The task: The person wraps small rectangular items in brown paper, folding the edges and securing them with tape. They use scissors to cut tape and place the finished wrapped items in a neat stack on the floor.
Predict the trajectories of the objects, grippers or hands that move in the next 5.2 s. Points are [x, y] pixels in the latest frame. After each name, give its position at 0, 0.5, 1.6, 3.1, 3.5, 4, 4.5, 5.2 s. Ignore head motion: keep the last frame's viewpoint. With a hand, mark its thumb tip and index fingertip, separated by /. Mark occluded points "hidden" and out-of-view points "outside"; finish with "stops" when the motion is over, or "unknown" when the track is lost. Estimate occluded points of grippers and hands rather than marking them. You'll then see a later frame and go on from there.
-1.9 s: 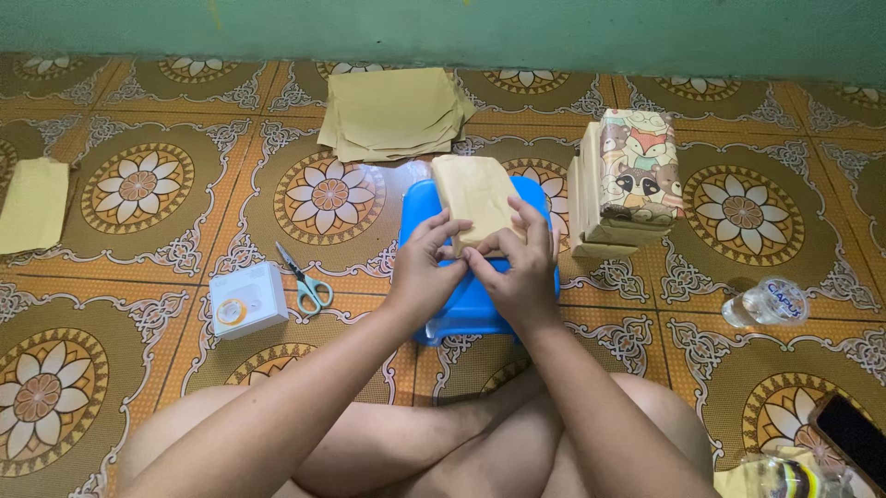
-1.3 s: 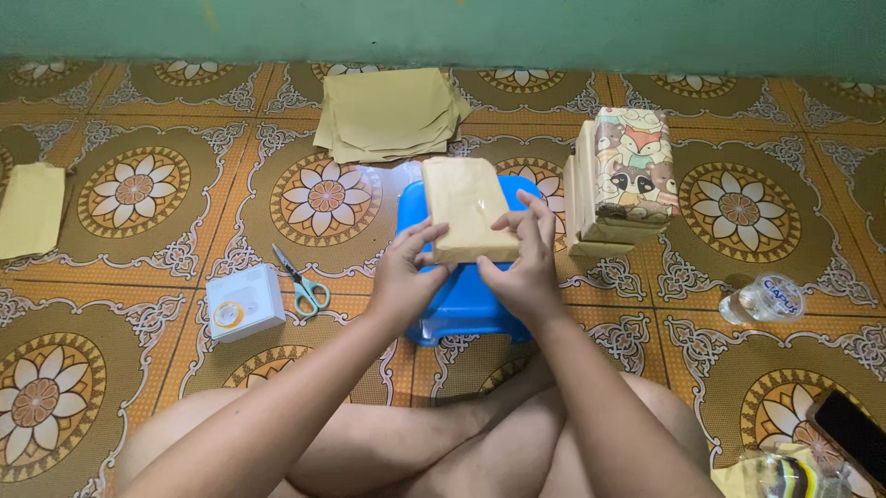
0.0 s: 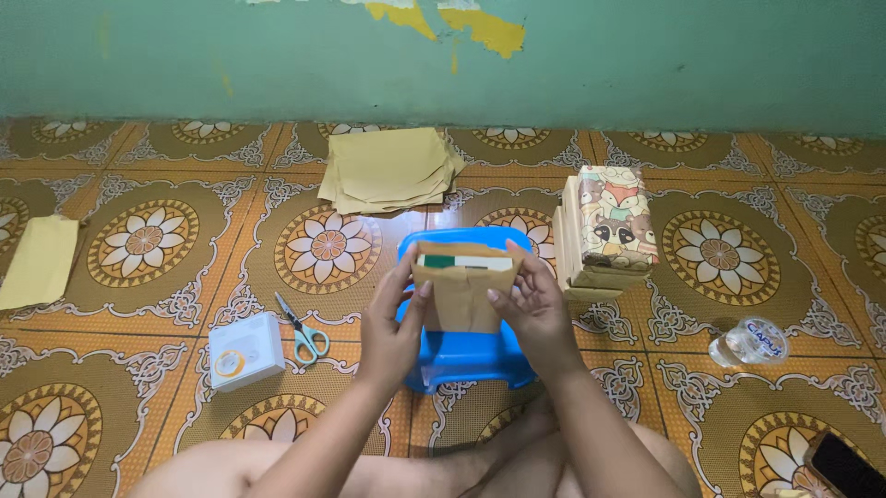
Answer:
left hand: [429, 287]/[415, 245] [426, 315]/[426, 276] [443, 296]/[436, 269] [418, 277]/[431, 256] [433, 280]/[446, 273] [438, 279]/[455, 271] [436, 275]/[450, 261] [438, 275]/[448, 265]
right hand: [492, 295]/[507, 246] [486, 325]/[505, 257] [500, 300]/[499, 275] [523, 273]/[515, 252] [520, 272]/[507, 257] [503, 272]/[500, 263] [520, 261]/[518, 248] [514, 249]/[504, 227]

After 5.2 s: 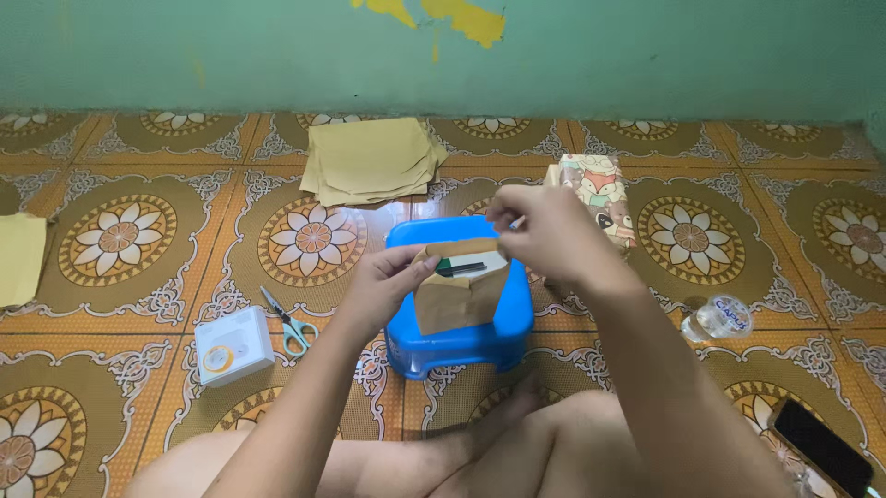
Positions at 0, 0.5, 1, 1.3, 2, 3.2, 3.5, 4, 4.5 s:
brown paper-wrapped package: [461, 285] [463, 296] [457, 306] [458, 308] [463, 304] [459, 306] [456, 304] [461, 302] [459, 295]
left hand: [431, 263]/[441, 253] [437, 275]/[448, 269] [433, 280]/[447, 276] [432, 284]/[447, 279] [435, 284]/[449, 278] [428, 321]/[440, 283] [420, 319]/[429, 283] [412, 310]/[427, 279] [419, 297]/[424, 275]
right hand: [507, 235]/[496, 214] [520, 295]/[506, 280] [490, 281]/[501, 277] [478, 272]/[507, 271] [515, 279]/[504, 261] [506, 288]/[492, 281] [513, 291]/[497, 281] [517, 303]/[497, 276] [518, 293]/[493, 265]

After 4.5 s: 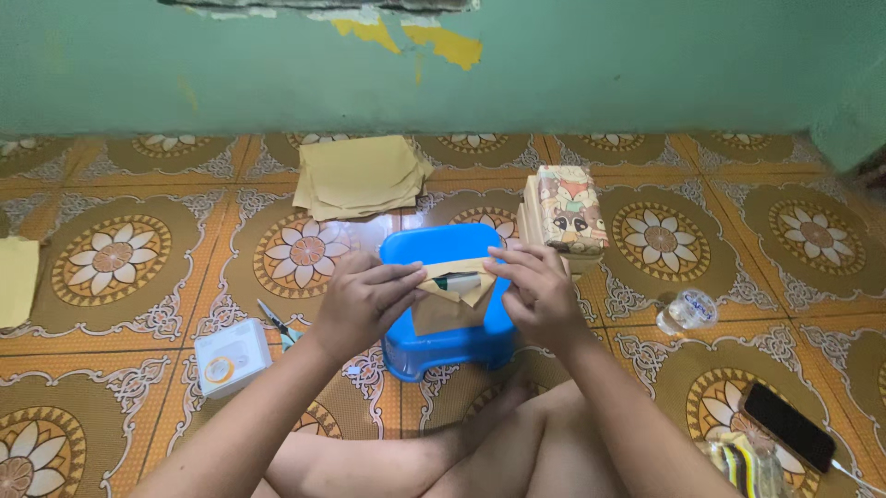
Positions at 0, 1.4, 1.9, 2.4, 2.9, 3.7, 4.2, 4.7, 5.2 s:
brown paper-wrapped package: [453, 296] [443, 273] [446, 261] stops
small yellowish tape roll: [219, 369] [219, 369] [219, 369] [219, 369] [214, 364] [221, 318] [233, 323] [230, 340] [228, 346]
left hand: [421, 295]/[424, 274] [396, 324]/[427, 298] [375, 341]/[387, 316] [200, 363]/[195, 342] [209, 366]/[198, 347] [209, 321]/[218, 318] [195, 334]/[212, 312] [213, 341]/[216, 325] [215, 339]/[213, 340]
right hand: [510, 288]/[487, 263] [472, 313]/[461, 301] [430, 321]/[417, 304] [292, 358]/[272, 335] [245, 388]/[232, 367] [224, 332]/[230, 311] [240, 343]/[245, 325] [240, 356]/[243, 339] [235, 357]/[244, 343]

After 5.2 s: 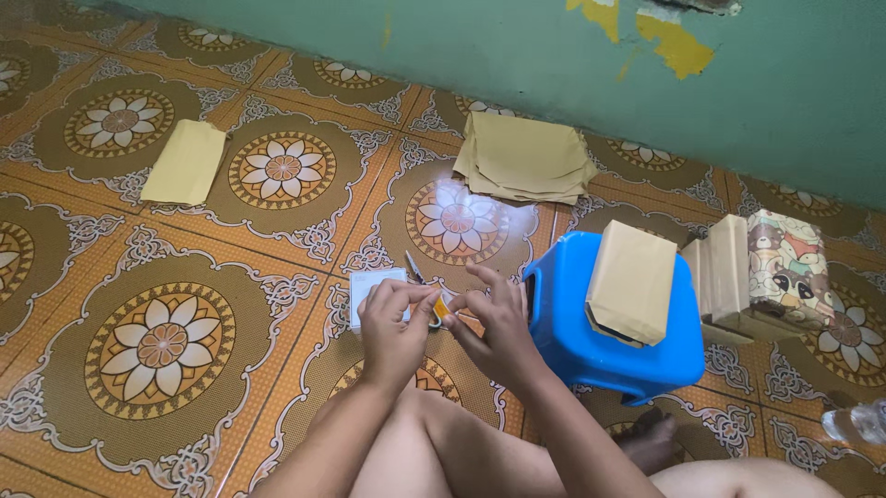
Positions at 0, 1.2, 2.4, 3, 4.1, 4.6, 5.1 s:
teal-handled scissors: [419, 279] [419, 279] [468, 303] [460, 303] [434, 308] [453, 323] [453, 323]
small yellowish tape roll: [439, 307] [425, 305] [405, 301] [405, 302] [403, 308] hidden hidden
strip of clear tape: hidden hidden hidden hidden hidden [441, 275] [503, 266]
left hand: [435, 297]/[432, 297] [433, 311]/[421, 279] [411, 311]/[404, 283] [412, 312]/[406, 284] [404, 312]/[407, 273] [427, 285]/[437, 260] [478, 290]/[493, 258]
right hand: [447, 321]/[453, 309] [459, 317]/[460, 309] [489, 319]/[496, 310] [483, 315]/[480, 302] [445, 333]/[446, 328] [454, 277]/[448, 274] [524, 273]/[518, 256]

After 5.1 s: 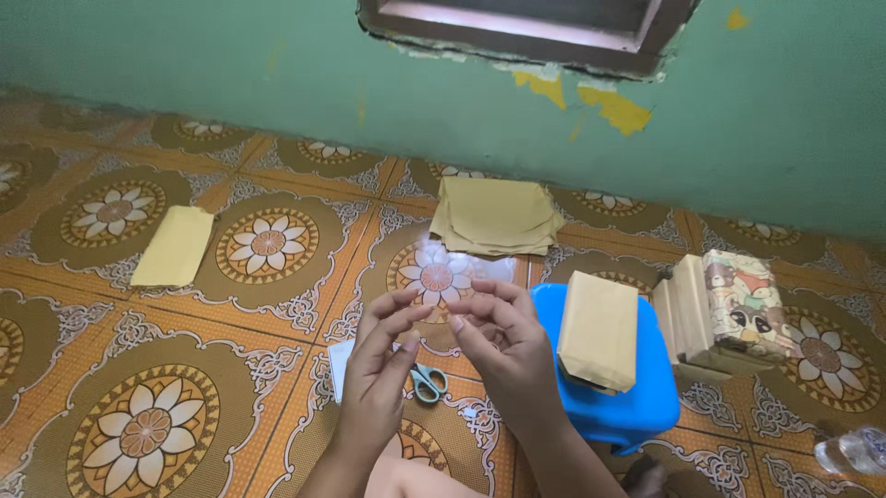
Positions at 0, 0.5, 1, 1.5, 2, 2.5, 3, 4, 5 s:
brown paper-wrapped package: [598, 331] [598, 331] [598, 331] [598, 331] [598, 331] [602, 329] [651, 366] [664, 387] [650, 382]
strip of clear tape: [438, 320] [507, 343] [614, 381] hidden hidden hidden hidden hidden hidden
left hand: [417, 342]/[428, 313] [495, 359]/[512, 330] [586, 373]/[587, 331] [593, 349]/[591, 321] [560, 336]/[550, 316] [588, 356]/[581, 331] [619, 363]/[632, 350] [655, 398]/[675, 357] [639, 358]/[648, 345]
right hand: [455, 324]/[451, 309] [532, 345]/[533, 329] [636, 388]/[638, 373] [673, 387]/[673, 371] [641, 381]/[661, 343] [640, 380]/[652, 337] [754, 385]/[744, 341] [744, 391]/[779, 332] [745, 373]/[744, 315]

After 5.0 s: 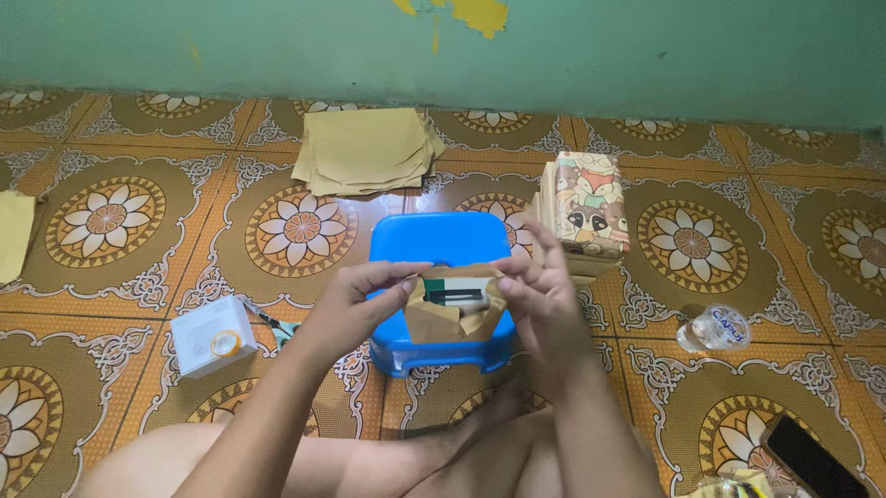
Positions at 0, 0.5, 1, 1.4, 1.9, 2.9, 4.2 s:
left hand: [412, 286]/[428, 270] [413, 285]/[434, 268] [414, 280]/[437, 268] [428, 319]/[435, 267] [422, 316]/[429, 278] [456, 339]/[466, 282] [443, 328]/[470, 284]
right hand: [506, 282]/[529, 222] [499, 282]/[515, 221] [498, 284]/[510, 222] [508, 285]/[519, 236] [513, 275]/[536, 238] [502, 268]/[519, 240] [515, 268]/[510, 264]

